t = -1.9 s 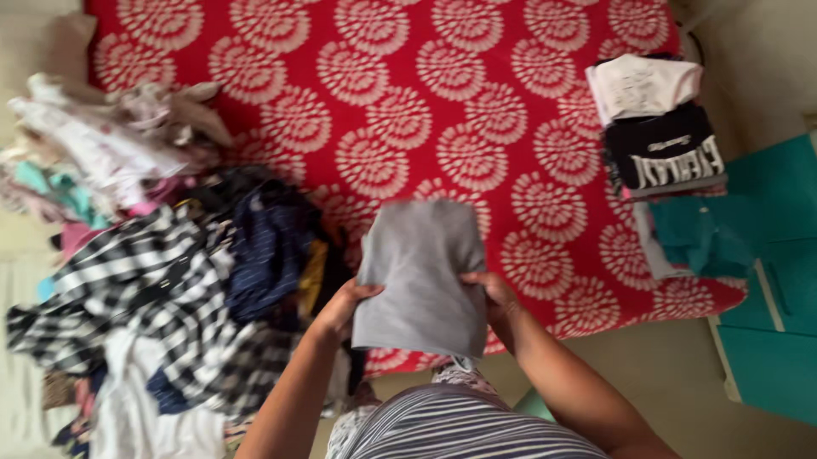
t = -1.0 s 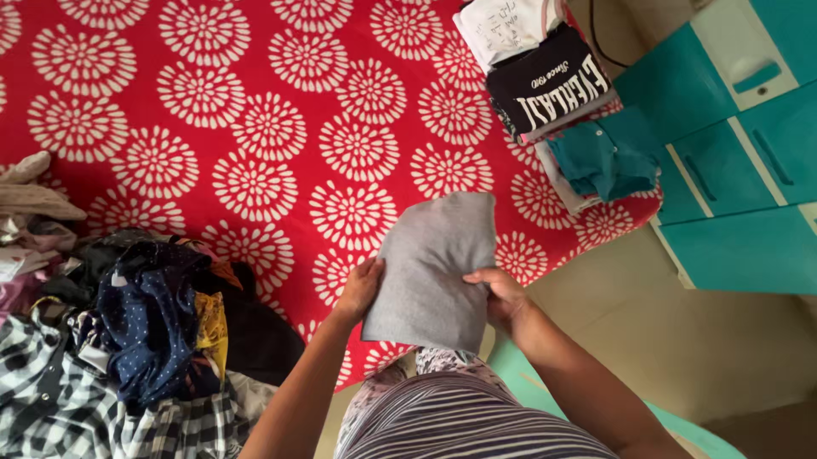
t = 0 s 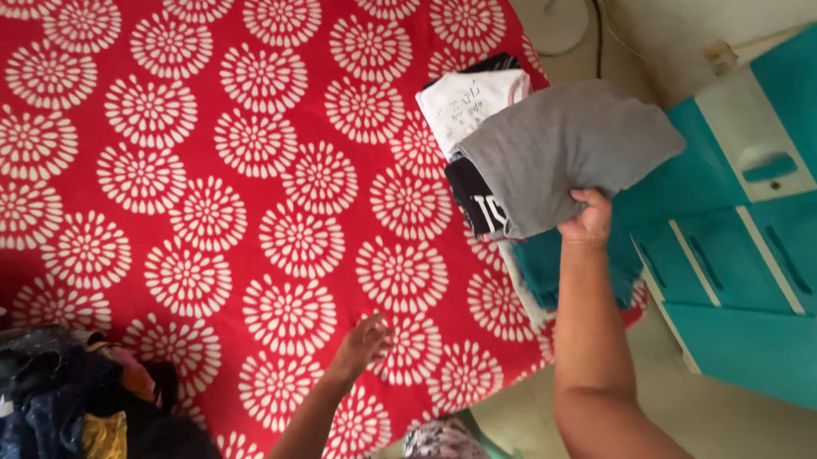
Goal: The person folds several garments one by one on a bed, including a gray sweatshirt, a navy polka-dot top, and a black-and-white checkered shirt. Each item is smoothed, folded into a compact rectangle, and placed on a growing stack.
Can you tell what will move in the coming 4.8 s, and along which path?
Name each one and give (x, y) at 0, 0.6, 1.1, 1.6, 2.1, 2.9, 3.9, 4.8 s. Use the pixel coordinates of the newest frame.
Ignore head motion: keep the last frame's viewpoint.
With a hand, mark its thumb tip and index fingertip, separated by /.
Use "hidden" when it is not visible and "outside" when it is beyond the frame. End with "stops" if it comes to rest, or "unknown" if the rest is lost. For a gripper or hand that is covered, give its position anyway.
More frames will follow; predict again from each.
folded gray sweatshirt: (562, 153) (527, 176) (479, 175) stops
navy polka-dot top: (45, 408) (45, 408) (45, 408) (45, 408) (45, 408) (49, 413) outside outside
left hand: (378, 328)/(379, 318) (385, 339)/(381, 328) (371, 334)/(368, 320) (283, 362)/(278, 344) outside outside outside outside
right hand: (579, 198)/(578, 163) (527, 200)/(535, 186) (445, 231)/(451, 200) (323, 298)/(306, 284) outside (85, 427)/(97, 419) outside outside

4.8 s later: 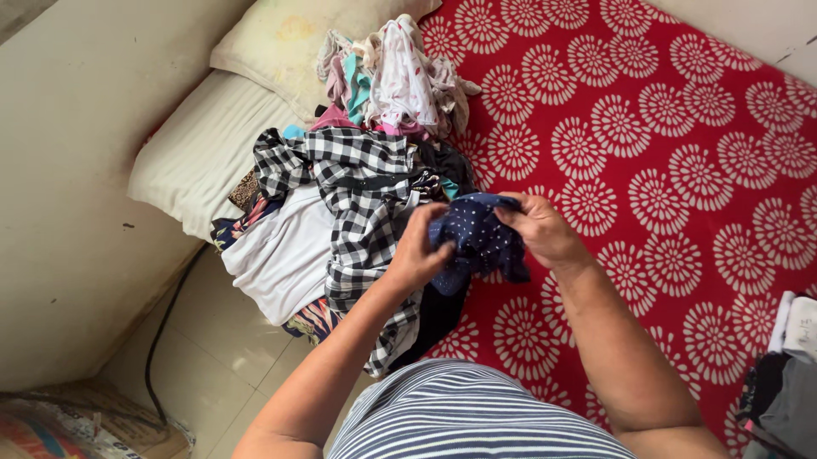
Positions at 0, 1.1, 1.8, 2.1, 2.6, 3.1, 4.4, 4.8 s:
navy polka-dot top: (477, 236) (450, 242) (437, 223) (467, 234) (432, 237) (412, 232) (391, 252) (410, 243)
left hand: (451, 247)/(443, 205) (456, 228)/(453, 238) (368, 197)/(405, 191) (441, 266)/(437, 254) (408, 201)/(422, 211) (362, 189)/(363, 195) (434, 173)/(435, 196) (419, 161)/(414, 180)
right hand: (494, 209)/(478, 208) (501, 203)/(520, 162) (516, 191)/(500, 192) (521, 183)/(502, 183) (473, 217)/(477, 198) (504, 212)/(496, 204) (451, 241)/(447, 231) (463, 225)/(457, 218)

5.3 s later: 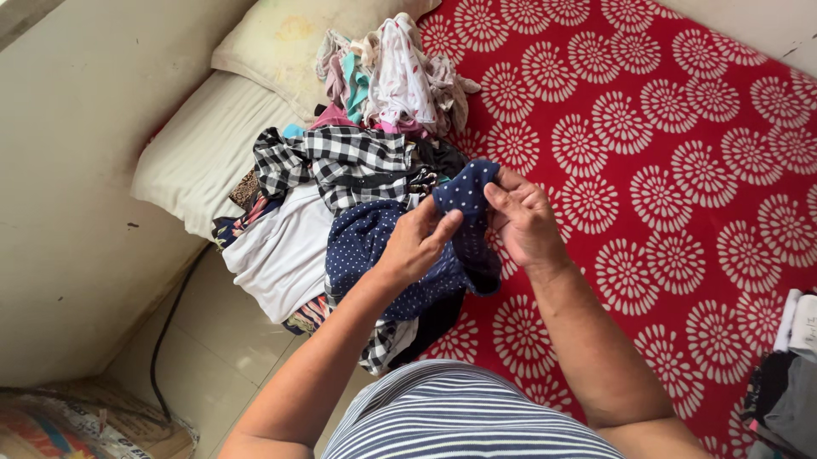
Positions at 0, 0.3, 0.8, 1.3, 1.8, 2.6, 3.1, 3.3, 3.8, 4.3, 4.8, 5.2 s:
navy polka-dot top: (421, 249) (414, 243) (387, 241) (389, 236) (402, 249) (407, 237) (410, 268) (423, 262) (414, 265) (416, 258) (422, 260) (430, 257)
left hand: (459, 213)/(458, 202) (442, 178)/(447, 178) (338, 150)/(346, 155) (322, 153)/(323, 146) (361, 197)/(354, 180) (347, 148)/(340, 150) (455, 243)/(453, 233) (443, 215)/(448, 202) (466, 227)/(475, 230) (446, 219)/(460, 214) (455, 227)/(456, 213) (455, 216)/(449, 203)
right hand: (490, 185)/(476, 173) (462, 222)/(453, 191) (471, 275)/(468, 268) (485, 247)/(485, 244) (517, 234)/(514, 225) (535, 218)/(541, 217) (482, 226)/(475, 218) (501, 215)/(492, 212) (493, 180)/(489, 180) (479, 209)/(455, 213) (488, 205)/(489, 197) (494, 219)/(498, 201)

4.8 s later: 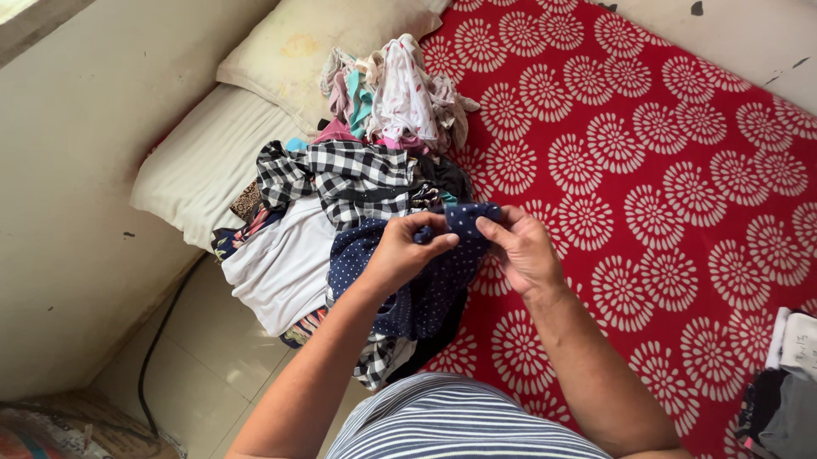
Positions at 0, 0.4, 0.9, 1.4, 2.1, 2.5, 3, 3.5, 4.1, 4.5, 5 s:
navy polka-dot top: (421, 270) (429, 267) (518, 239) (523, 251) (511, 243) (620, 258) (618, 266) (570, 284) (537, 262) (536, 243) (559, 243)
left hand: (454, 238)/(455, 224) (454, 227)/(448, 215) (434, 177)/(439, 156) (453, 156)/(441, 151) (441, 178)/(430, 172) (561, 155)/(564, 144) (537, 158)/(526, 159) (495, 187)/(487, 196) (592, 204)/(590, 191) (571, 210)/(595, 190) (537, 276)/(543, 260)
right hand: (486, 217)/(487, 209) (492, 231)/(496, 214) (740, 194)/(752, 184) (705, 222)/(721, 210) (707, 213)/(709, 207) outside (783, 266)/(776, 276) (727, 279)/(726, 263) (606, 207)/(603, 204) (589, 219)/(622, 187) (598, 191)/(606, 196)

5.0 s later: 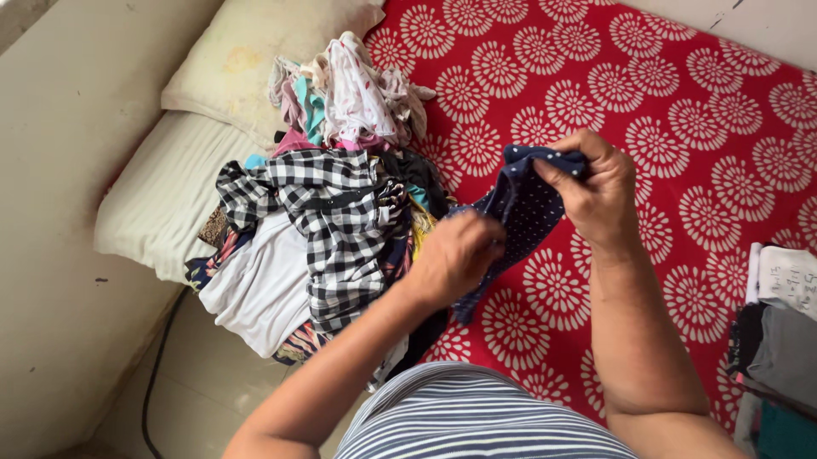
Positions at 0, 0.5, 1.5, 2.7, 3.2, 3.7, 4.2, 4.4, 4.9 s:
navy polka-dot top: (511, 217) (515, 204) (545, 198) (488, 193) (489, 229) (478, 254) (390, 275) (393, 257) (397, 255)
left hand: (497, 252)/(500, 236) (473, 281)/(478, 262) (491, 295)/(490, 279) (425, 209)/(438, 197) (384, 207)/(400, 180) (365, 207)/(369, 191) (333, 208)/(325, 196) (312, 223)/(302, 207) (298, 245)/(290, 230)
right hand: (538, 159)/(546, 163) (573, 135)/(583, 137) (685, 129)/(675, 119) (691, 132)/(707, 134) (627, 160)/(643, 150) (611, 220)/(596, 191) (459, 239)/(443, 243) (480, 218)/(476, 216) (491, 201)/(486, 204)

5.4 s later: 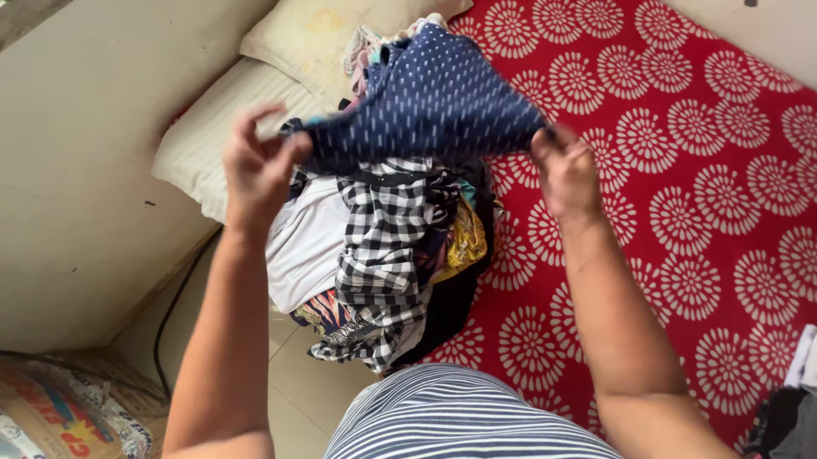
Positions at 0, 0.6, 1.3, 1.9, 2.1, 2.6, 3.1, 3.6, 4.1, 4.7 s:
navy polka-dot top: (428, 108) (403, 252) (400, 208) (380, 185) (372, 172) (388, 273) (383, 268) (379, 253) (383, 264) (387, 270)
left hand: (303, 144)/(283, 118) (354, 327)/(347, 314) (303, 235)/(288, 196) (293, 205)/(281, 177) (291, 234)/(284, 226) (334, 358)/(332, 348) (321, 336)/(321, 324) (334, 285)/(336, 297) (332, 289)/(332, 293) (336, 296)/(337, 299)
right hand: (539, 131)/(531, 138) (482, 287)/(478, 293) (502, 205)/(505, 194) (491, 154)/(493, 144) (486, 184)/(482, 182) (476, 306)/(471, 298) (468, 276)/(462, 267) (423, 236)/(424, 234) (431, 255)/(435, 255) (428, 254)/(435, 261)

